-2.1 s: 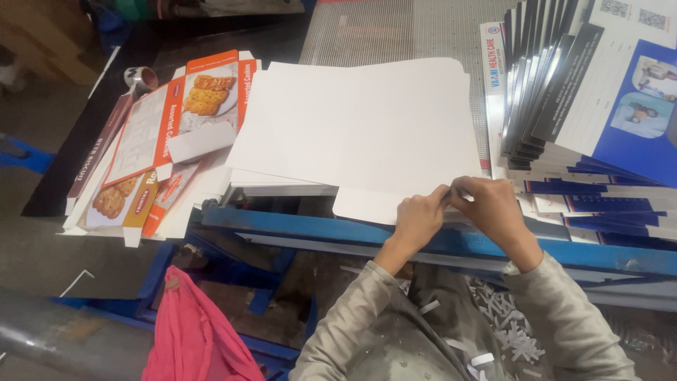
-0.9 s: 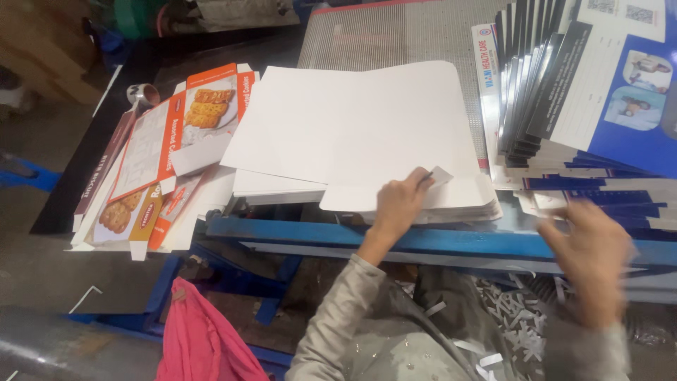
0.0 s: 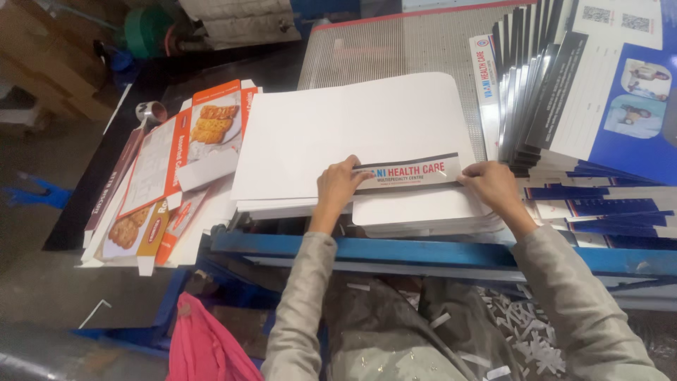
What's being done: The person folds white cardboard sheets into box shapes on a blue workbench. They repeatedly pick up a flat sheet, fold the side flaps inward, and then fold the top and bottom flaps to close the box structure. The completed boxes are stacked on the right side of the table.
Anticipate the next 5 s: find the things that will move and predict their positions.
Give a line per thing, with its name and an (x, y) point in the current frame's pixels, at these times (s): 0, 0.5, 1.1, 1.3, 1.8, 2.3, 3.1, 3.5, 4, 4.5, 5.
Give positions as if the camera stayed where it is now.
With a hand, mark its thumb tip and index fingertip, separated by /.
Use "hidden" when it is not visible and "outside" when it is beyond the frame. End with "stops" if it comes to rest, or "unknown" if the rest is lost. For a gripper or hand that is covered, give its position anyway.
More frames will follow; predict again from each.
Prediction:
white and blue printed cardboard folder: (354, 138) (352, 131) (353, 130) (355, 128) (351, 146) (351, 176) (373, 82) (620, 168) outside (624, 102) (612, 101)
left hand: (372, 177)/(357, 172) (377, 174)/(377, 158) (387, 179)/(384, 158) (416, 185)/(419, 168) (409, 193)/(410, 171) (426, 250)/(407, 211) (281, 113)/(281, 130) (382, 20)/outside (445, 208)/(425, 178) (439, 239)/(416, 205) (435, 236)/(419, 211)
right hand: (460, 177)/(465, 173) (451, 170)/(451, 152) (407, 150)/(418, 115) (406, 152)/(420, 117) (415, 183)/(427, 155) (460, 246)/(440, 230) (467, 252)/(518, 224) (554, 241)/(572, 230) (628, 160)/(624, 137) (576, 168)/(582, 128) (476, 231)/(466, 217)

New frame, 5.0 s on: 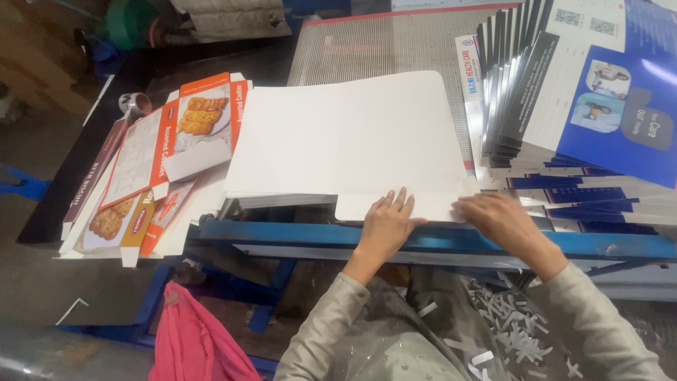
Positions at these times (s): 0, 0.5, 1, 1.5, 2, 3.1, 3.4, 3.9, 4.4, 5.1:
white and blue printed cardboard folder: (344, 143) (345, 137) (340, 134) stops
small white tape backing strip: hidden hidden hidden hidden (437, 190) (440, 191) (509, 232) hidden hidden hidden
left hand: (425, 219)/(410, 196) (432, 194)/(426, 188) (423, 193)/(423, 191) (424, 188)/(425, 182) (421, 193)/(425, 186) (425, 190)/(427, 181) (423, 181)/(420, 181) (432, 178)/(425, 178) (404, 158)/(389, 136) (402, 166)/(395, 135)
right hand: (464, 214)/(455, 201) (439, 189)/(435, 180) (428, 193)/(436, 190) (437, 190)/(437, 180) (430, 183)/(434, 183) (432, 186)/(438, 185) (517, 232)/(521, 231) (437, 181)/(440, 175) (441, 174)/(444, 172) (374, 170)/(377, 132)

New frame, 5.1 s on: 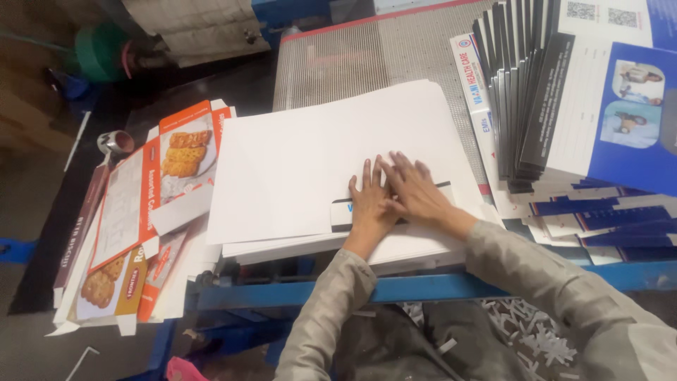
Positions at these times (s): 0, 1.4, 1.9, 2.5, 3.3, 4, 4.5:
white and blue printed cardboard folder: (333, 164) (348, 201) (342, 223) (378, 246) outside (658, 99) (638, 106)
left hand: (407, 198)/(394, 163) (398, 243)/(385, 214) (430, 279)/(419, 282) (351, 281)/(364, 266) (521, 97)/(508, 62) (403, 245)/(392, 227) (441, 274)/(412, 237)
right hand: (376, 211)/(375, 167) (448, 288)/(440, 276) (434, 270)/(428, 264) (476, 297)/(478, 302) outside (623, 176)/(610, 150) (526, 248)/(510, 206)

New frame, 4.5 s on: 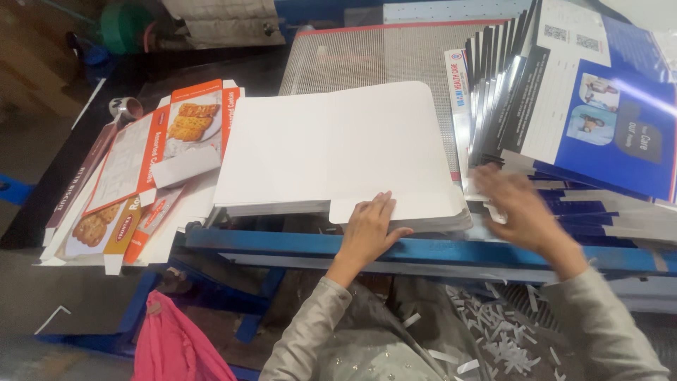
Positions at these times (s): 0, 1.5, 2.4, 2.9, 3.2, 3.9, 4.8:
white and blue printed cardboard folder: (333, 150) (330, 147) (328, 146) (330, 146) (329, 144) (331, 137) (334, 139)
small white tape backing strip: hidden hidden (429, 199) (516, 270) hidden hidden hidden
left hand: (412, 233)/(391, 200) (422, 202)/(420, 202) (417, 202)/(418, 199) (419, 196)/(414, 198) (425, 192)/(422, 191) (389, 165)/(378, 146) (390, 163)/(380, 144)
right hand: (485, 218)/(475, 177) (426, 203)/(427, 199) (420, 198)/(427, 196) (528, 255)/(532, 246) (449, 212)/(452, 203) (435, 183)/(439, 183) (434, 170)/(445, 168)

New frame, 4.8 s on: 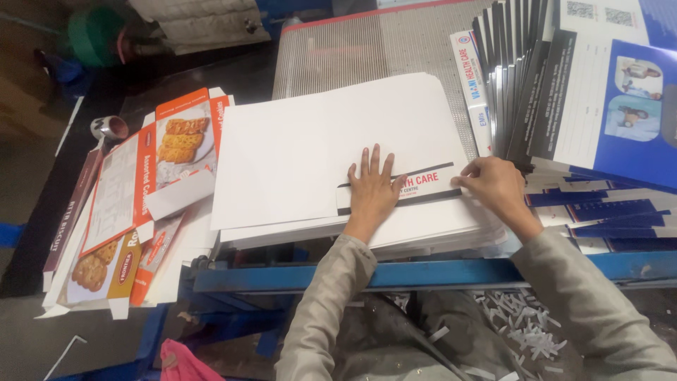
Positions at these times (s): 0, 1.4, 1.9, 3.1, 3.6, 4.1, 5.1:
white and blue printed cardboard folder: (338, 157) (335, 158) (341, 161) (353, 226) (397, 129) outside (635, 110)
left hand: (404, 177)/(390, 155) (425, 203)/(429, 176) (363, 208)/(358, 183) (389, 287)/(402, 270) (287, 154)/(305, 145) (546, 136)/(519, 135) (451, 261)/(420, 224)
right hand: (454, 181)/(466, 177) (416, 209)/(434, 161) (364, 241)/(377, 192) (476, 295)/(472, 283) (504, 293)/(523, 328) (661, 183)/(643, 152) (503, 246)/(479, 236)

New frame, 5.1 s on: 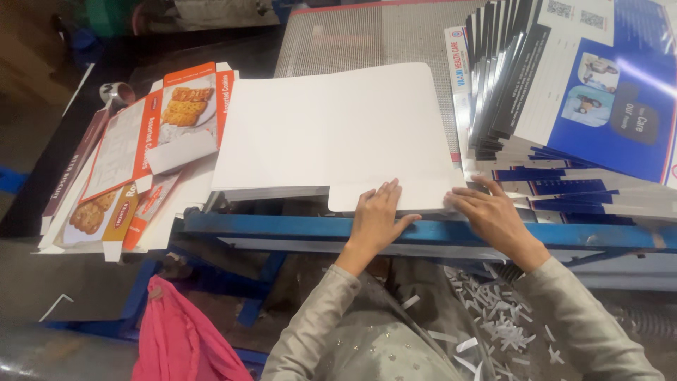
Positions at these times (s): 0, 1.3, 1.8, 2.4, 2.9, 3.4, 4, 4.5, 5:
white and blue printed cardboard folder: (333, 132) (335, 131) (336, 131) (338, 125) (342, 127) (341, 125) (340, 115) (339, 116) (336, 129)
left hand: (421, 218)/(398, 185) (423, 198)/(421, 196) (423, 200)/(419, 199) (418, 201)/(416, 198) (419, 199)/(421, 195) (428, 187)/(426, 180) (387, 171)/(374, 162) (399, 157)/(403, 139) (400, 168)/(400, 158)
right hand: (469, 208)/(448, 197) (426, 193)/(425, 187) (423, 193)/(421, 189) (425, 196)/(421, 186) (442, 191)/(448, 186) (462, 212)/(468, 198) (435, 167)/(439, 165) (443, 167)/(444, 167) (387, 146)/(395, 112)

